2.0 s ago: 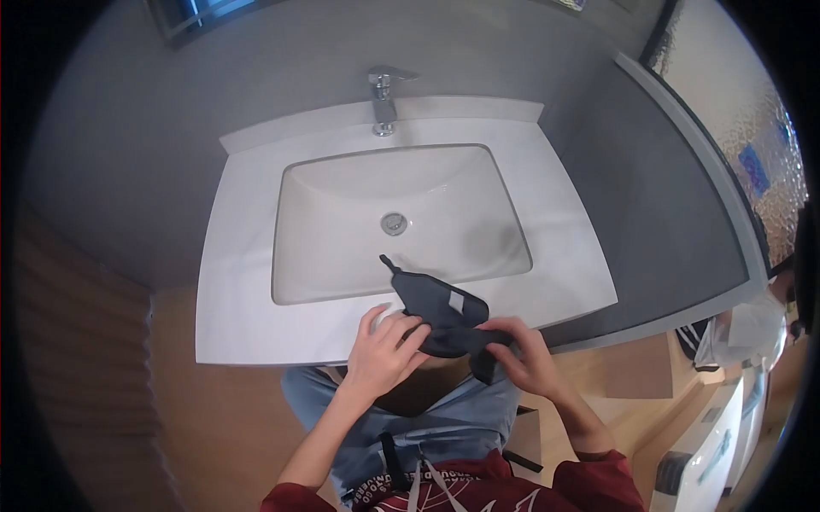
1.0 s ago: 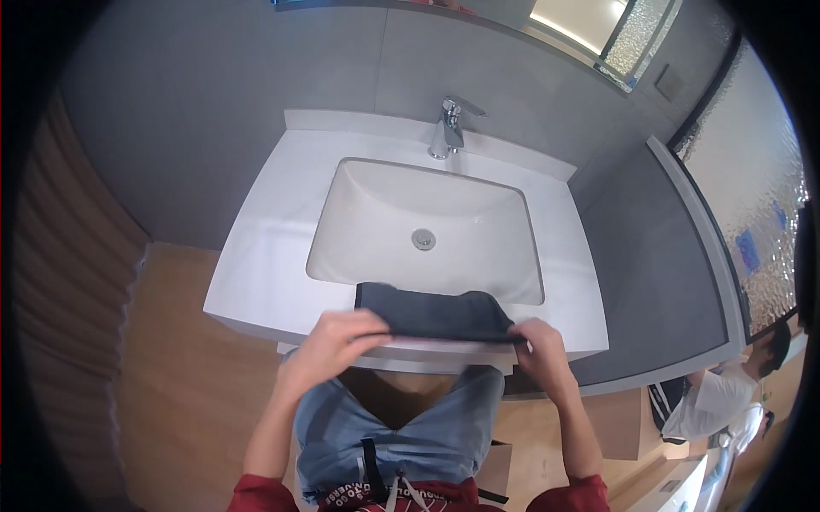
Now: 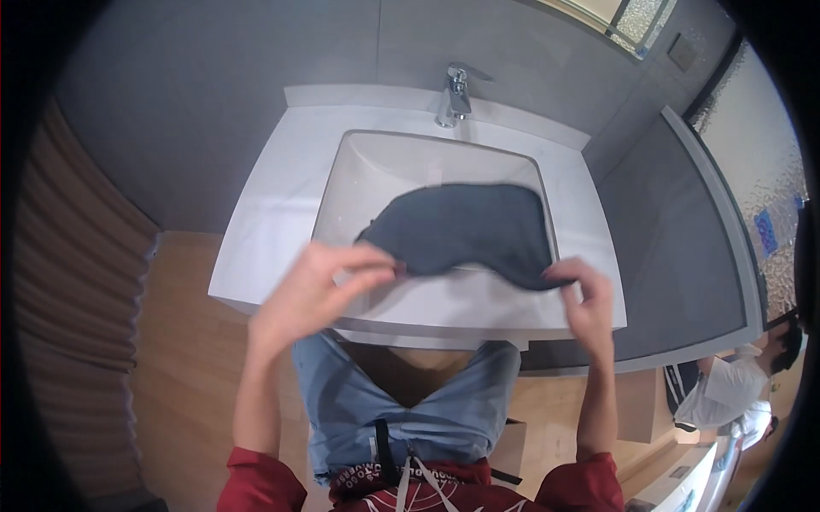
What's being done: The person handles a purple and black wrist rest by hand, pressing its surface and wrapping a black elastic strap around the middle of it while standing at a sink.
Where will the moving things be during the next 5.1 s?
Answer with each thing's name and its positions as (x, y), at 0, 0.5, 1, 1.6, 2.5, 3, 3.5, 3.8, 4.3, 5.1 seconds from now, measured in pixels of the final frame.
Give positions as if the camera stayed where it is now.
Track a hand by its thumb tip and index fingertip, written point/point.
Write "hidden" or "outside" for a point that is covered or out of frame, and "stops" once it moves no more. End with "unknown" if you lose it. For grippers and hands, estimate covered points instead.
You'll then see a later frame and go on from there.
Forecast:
purple and dark gray cloth with black trim: (459, 230) (438, 302) (438, 294) (434, 295) (430, 294) stops
left hand: (383, 272)/(393, 266) (369, 339)/(368, 332) (366, 275)/(357, 269) (407, 282)/(398, 249) (433, 273)/(419, 258) (404, 245)/(389, 264) (393, 245)/(388, 239) (388, 258)/(381, 259) (391, 246)/(378, 262) (394, 250)/(381, 256)
right hand: (565, 286)/(552, 275) (538, 352)/(526, 342) (532, 296)/(536, 273) unknown

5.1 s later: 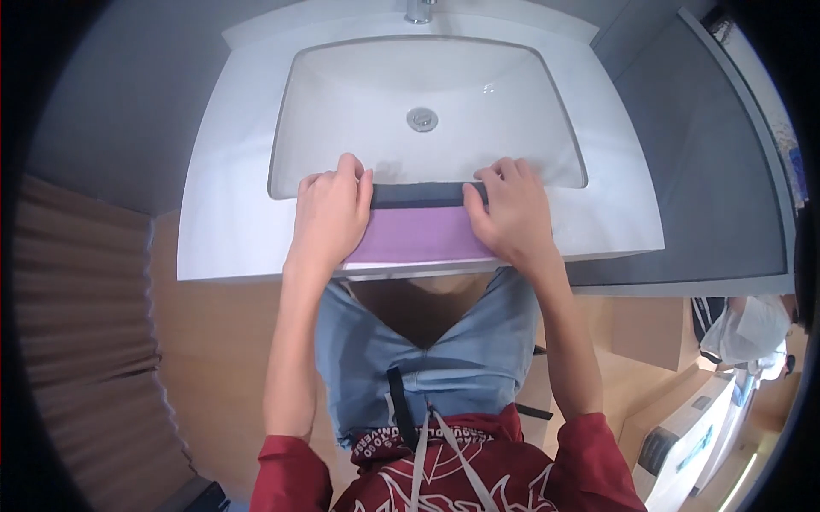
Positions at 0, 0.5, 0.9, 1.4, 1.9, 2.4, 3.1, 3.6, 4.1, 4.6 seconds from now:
purple and dark gray cloth with black trim: (420, 221) (431, 209) (443, 224) (426, 220) (424, 222) (422, 226) (427, 225) (431, 225) (447, 221) (436, 218)
left hand: (370, 171)/(356, 181) (388, 190)/(363, 182) (344, 215)/(339, 191) (322, 239)/(328, 228) (348, 232)/(355, 221) (343, 236)/(349, 224) (394, 247)/(399, 214) (412, 250)/(416, 209) (367, 203)/(366, 194) (335, 210)/(333, 197)
right hand: (472, 183)/(485, 176) (482, 180)/(492, 164) (540, 213)/(534, 201) (539, 229)/(532, 210) (448, 245)/(450, 221) (432, 226)/(432, 216) (521, 228)/(514, 207) (535, 238)/(520, 216) (524, 203)/(524, 190) (528, 214)/(536, 190)

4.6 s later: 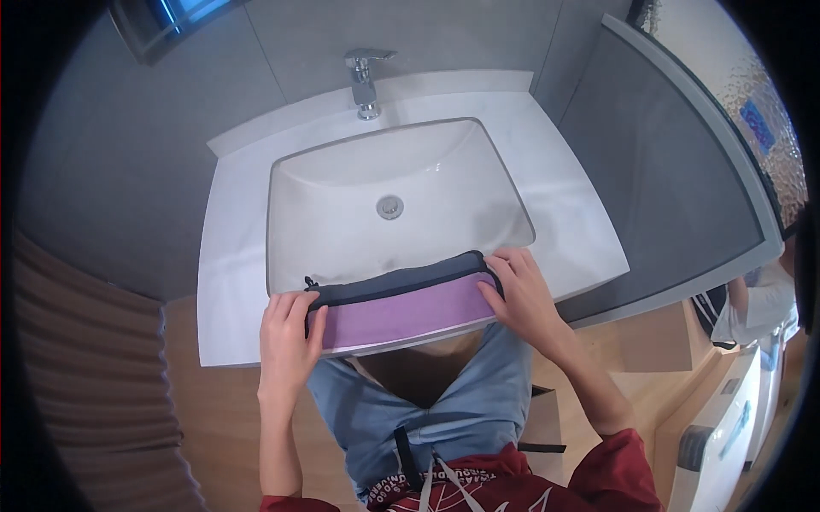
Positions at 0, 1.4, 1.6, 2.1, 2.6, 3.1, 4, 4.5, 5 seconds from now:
left hand: (321, 309)/(317, 299) (318, 323)/(306, 317) (318, 321)/(306, 315) (312, 318)/(303, 310) (412, 358)/(392, 314) (390, 335)/(373, 297) (341, 307)/(333, 301) (334, 307)/(326, 303) (348, 327)/(329, 294)
right hand: (485, 283)/(488, 260) (492, 288)/(496, 279) (489, 286)/(495, 276) (491, 279)/(500, 269) (449, 348)/(443, 302) (431, 329)/(432, 286) (429, 290)/(434, 280) (425, 289)/(432, 282) (426, 285)/(432, 269)

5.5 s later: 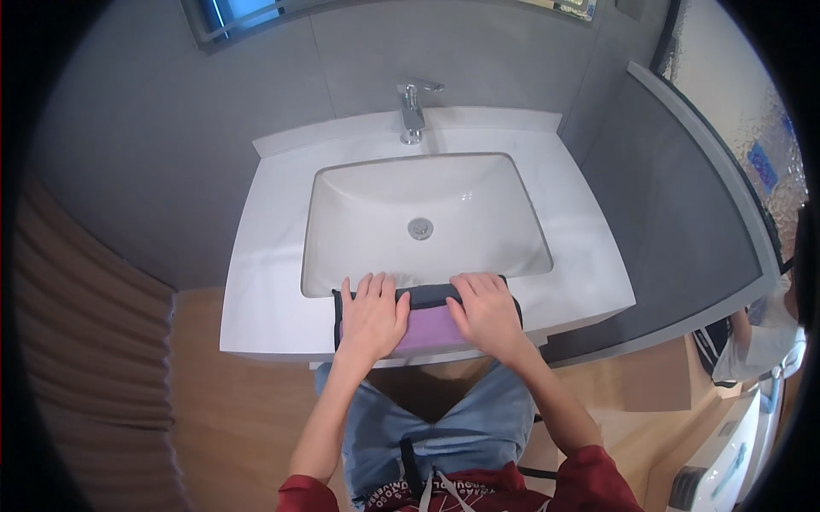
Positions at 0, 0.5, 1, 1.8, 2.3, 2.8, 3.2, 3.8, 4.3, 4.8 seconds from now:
left hand: (401, 296)/(387, 276) (407, 296)/(392, 291) (420, 302)/(411, 289) (397, 285)/(375, 300) (386, 275)/(365, 286) (351, 324)/(354, 314) (354, 343)/(359, 332) (364, 362)/(363, 339) (441, 363)/(425, 313) (434, 366)/(423, 314)
right hand: (451, 302)/(456, 281) (450, 296)/(458, 274) (420, 294)/(431, 291) (427, 284)/(446, 292) (459, 286)/(465, 275) (509, 293)/(505, 286) (519, 320)/(506, 306) (523, 333)/(509, 318) (464, 341)/(463, 300) (491, 349)/(490, 302)

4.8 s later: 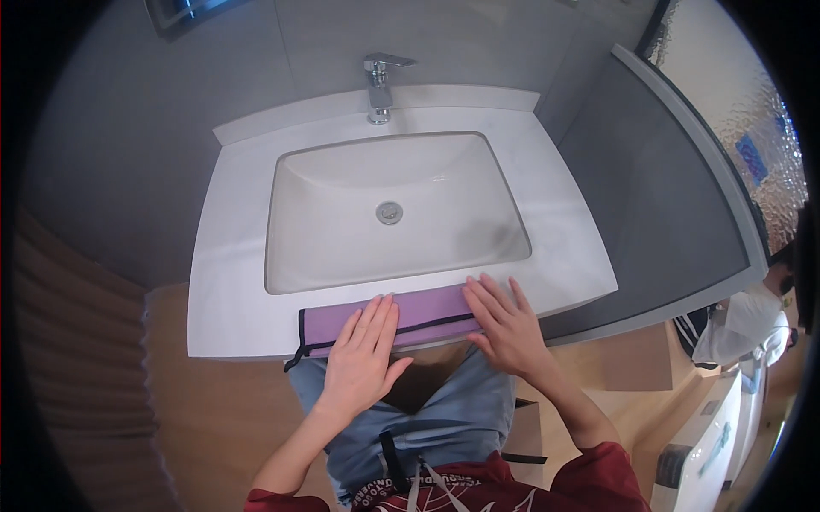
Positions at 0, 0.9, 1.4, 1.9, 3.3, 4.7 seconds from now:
left hand: (410, 360)/(394, 306) (345, 331)/(328, 288) (409, 295)/(388, 262) (384, 305)/(360, 269) (364, 336)/(357, 298) (308, 328)/(303, 306)
right hand: (468, 340)/(466, 291) (500, 315)/(489, 288) (441, 304)/(448, 258) (426, 292)/(440, 249) (440, 313)/(445, 271) (479, 301)/(493, 274)

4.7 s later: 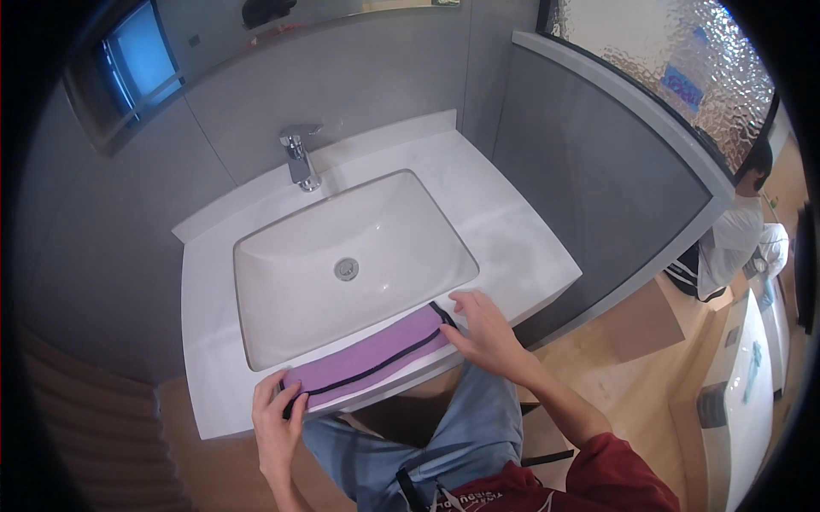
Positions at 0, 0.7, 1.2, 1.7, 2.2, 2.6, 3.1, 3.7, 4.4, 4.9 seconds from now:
left hand: (299, 396)/(288, 378) (303, 385)/(300, 377) (286, 359)/(281, 352) (295, 394)/(285, 396) (303, 431)/(299, 428) (295, 430)/(294, 428) (287, 414)/(286, 419) (279, 382)/(281, 392) (286, 379)/(281, 392) (283, 377)/(278, 386)
right hand: (443, 331)/(448, 301) (411, 315)/(416, 304) (430, 326)/(432, 308) (438, 329)/(445, 320) (477, 362)/(471, 355) (482, 374)/(477, 369) (476, 365)/(477, 356) (441, 320)/(452, 318) stops

